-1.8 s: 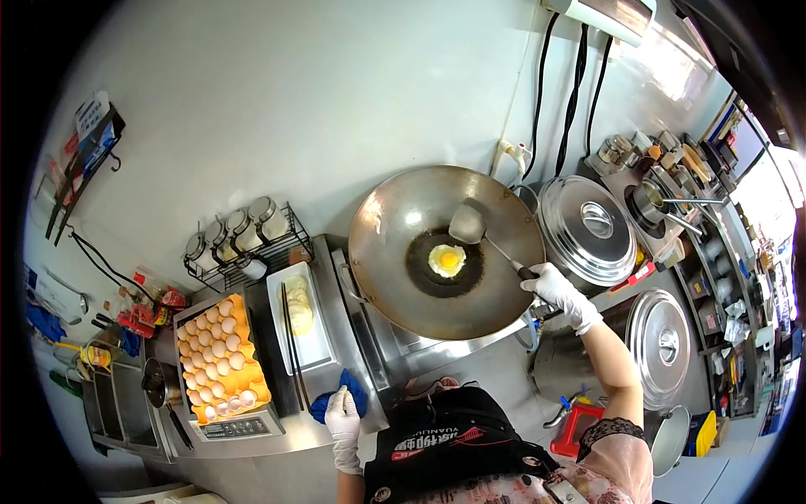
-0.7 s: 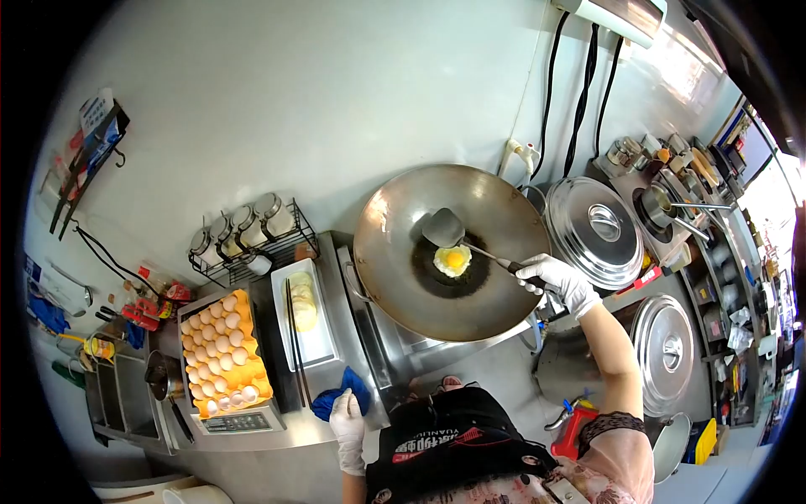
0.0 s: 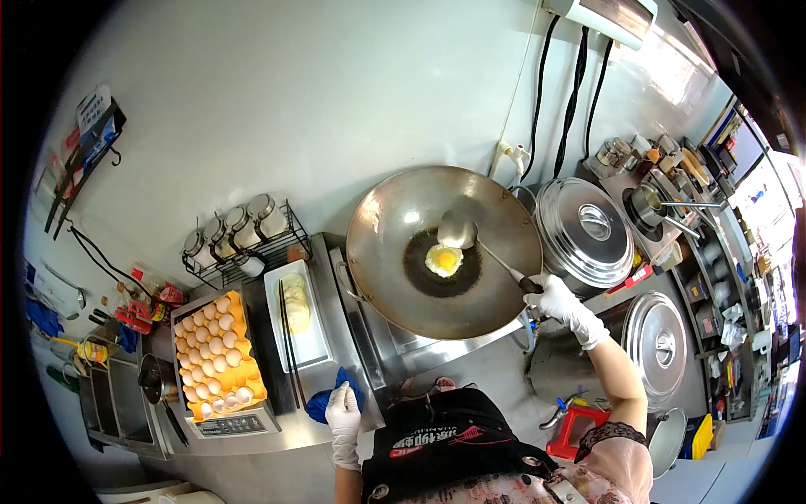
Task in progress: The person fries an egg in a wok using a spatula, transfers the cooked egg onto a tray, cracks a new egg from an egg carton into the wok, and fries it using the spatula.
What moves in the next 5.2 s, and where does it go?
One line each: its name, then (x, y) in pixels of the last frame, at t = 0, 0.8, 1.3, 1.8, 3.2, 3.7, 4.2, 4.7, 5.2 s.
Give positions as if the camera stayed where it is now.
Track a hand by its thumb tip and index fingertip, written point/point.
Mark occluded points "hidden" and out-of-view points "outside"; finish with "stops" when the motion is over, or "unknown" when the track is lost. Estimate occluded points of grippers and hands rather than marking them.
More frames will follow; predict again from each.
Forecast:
metal spatula with dark handle: (487, 252) (482, 250) (472, 246) (486, 253) (468, 241) (483, 256) (488, 248) (495, 249) (469, 241)
right hand: (527, 296)/(526, 290) (511, 269)/(514, 275) (509, 268)/(512, 275) (520, 292)/(519, 291) (504, 256)/(507, 263) (523, 289)/(524, 291) (523, 292)/(523, 286) (525, 274)/(529, 278) (504, 257)/(505, 263)

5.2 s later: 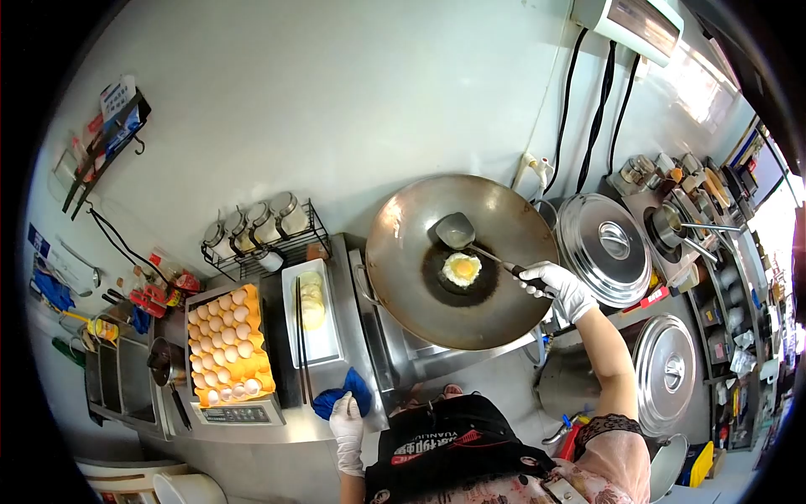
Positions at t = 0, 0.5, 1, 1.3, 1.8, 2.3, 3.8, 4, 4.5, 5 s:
metal spatula with dark handle: (487, 253) (497, 269) (508, 256) (514, 258) (488, 258) (495, 261) (509, 262) (491, 259) (499, 259) (508, 256)
right hand: (521, 271)/(522, 278) (535, 303)/(534, 303) (538, 301)/(539, 294) (540, 290)/(543, 291) (519, 273)/(522, 280) (532, 286)/(534, 292) (536, 286)/(538, 291) (522, 277)/(524, 282) (533, 285)/(533, 290) (537, 301)/(537, 293)

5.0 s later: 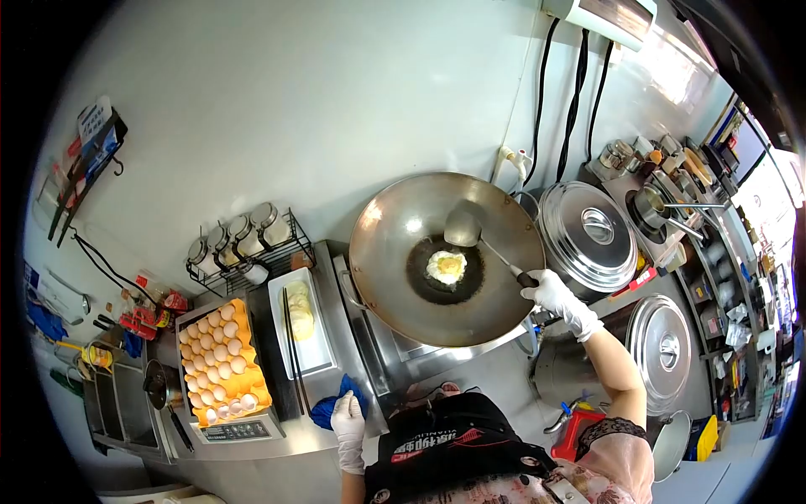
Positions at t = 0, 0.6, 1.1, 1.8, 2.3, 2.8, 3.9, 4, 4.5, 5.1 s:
metal spatula with dark handle: (492, 249) (498, 254) (473, 248) (489, 260) (497, 250) (497, 257) (486, 259) (487, 259) (496, 251) (504, 256)
right hand: (525, 292)/(524, 284) (529, 276)/(533, 280) (509, 262)/(511, 269) (522, 294)/(523, 292) (526, 283)/(527, 281) (525, 276)/(526, 279) (519, 294)/(517, 290) (521, 295)/(520, 288) (523, 284)/(525, 281) (527, 283)/(530, 286)

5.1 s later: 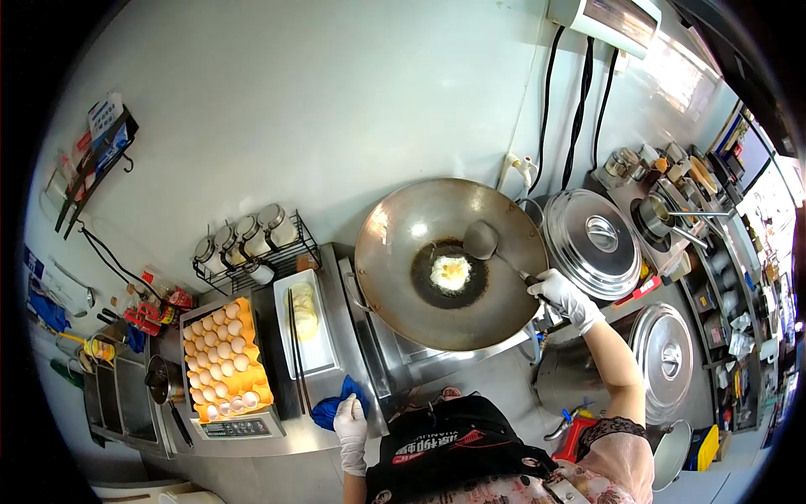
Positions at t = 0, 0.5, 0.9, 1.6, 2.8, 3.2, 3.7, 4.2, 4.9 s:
metal spatula with dark handle: (508, 262) (476, 258) (487, 264) (506, 260) (505, 247) (525, 266) (515, 267) (503, 261) (521, 259)
right hand: (530, 289)/(533, 292) (504, 273)/(504, 278) (520, 294)/(521, 295) (533, 298)/(536, 294) (549, 276)/(555, 267) (560, 257)/(569, 252) (544, 252)/(554, 244) (538, 247)/(545, 242) (549, 245)/(552, 239)

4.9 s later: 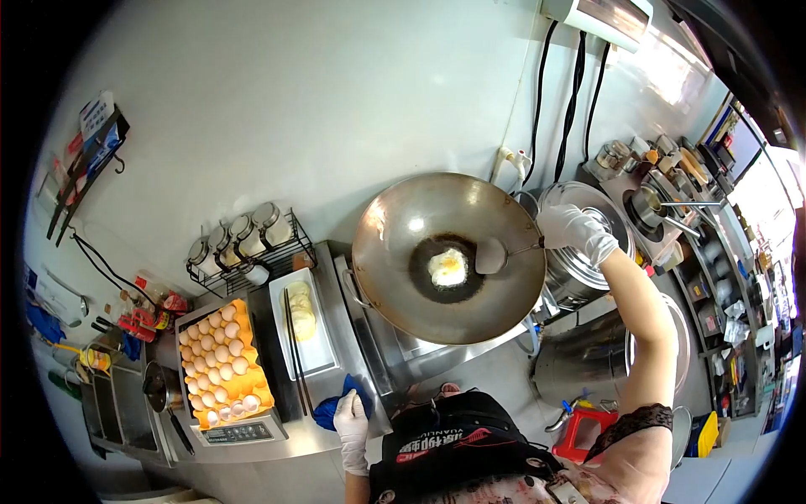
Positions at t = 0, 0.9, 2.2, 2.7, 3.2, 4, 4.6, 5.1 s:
metal spatula with dark handle: (520, 251) (471, 283) (498, 278) (493, 274) (482, 262) (525, 243) (508, 248) (512, 251)
fried egg: (447, 267) (446, 267) (447, 266) (441, 264) (431, 259) (459, 270) (443, 260) (450, 266)
right hand: (548, 236)/(550, 230) (500, 269)/(519, 279) (532, 274)/(540, 263) (529, 276)/(530, 266) (517, 257)/(516, 249) (563, 244)/(572, 234) (557, 281)/(565, 275) (559, 298)/(567, 288)

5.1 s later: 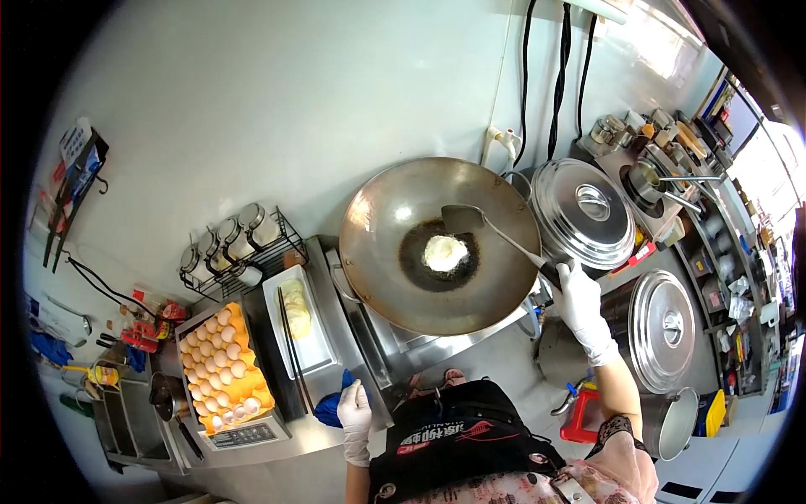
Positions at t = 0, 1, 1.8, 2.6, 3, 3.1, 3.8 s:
metal spatula with dark handle: (502, 236) (500, 229) (499, 243) (482, 244) (475, 248) (478, 243) (487, 238)
left hand: (360, 385)/(358, 379) (354, 397)/(340, 390) stops
right hand: (555, 283)/(563, 273) (545, 298)/(553, 282) (537, 303)/(543, 282) (520, 285)/(520, 275) (513, 286)/(514, 279) (519, 284)/(518, 279) (525, 284)/(526, 274)

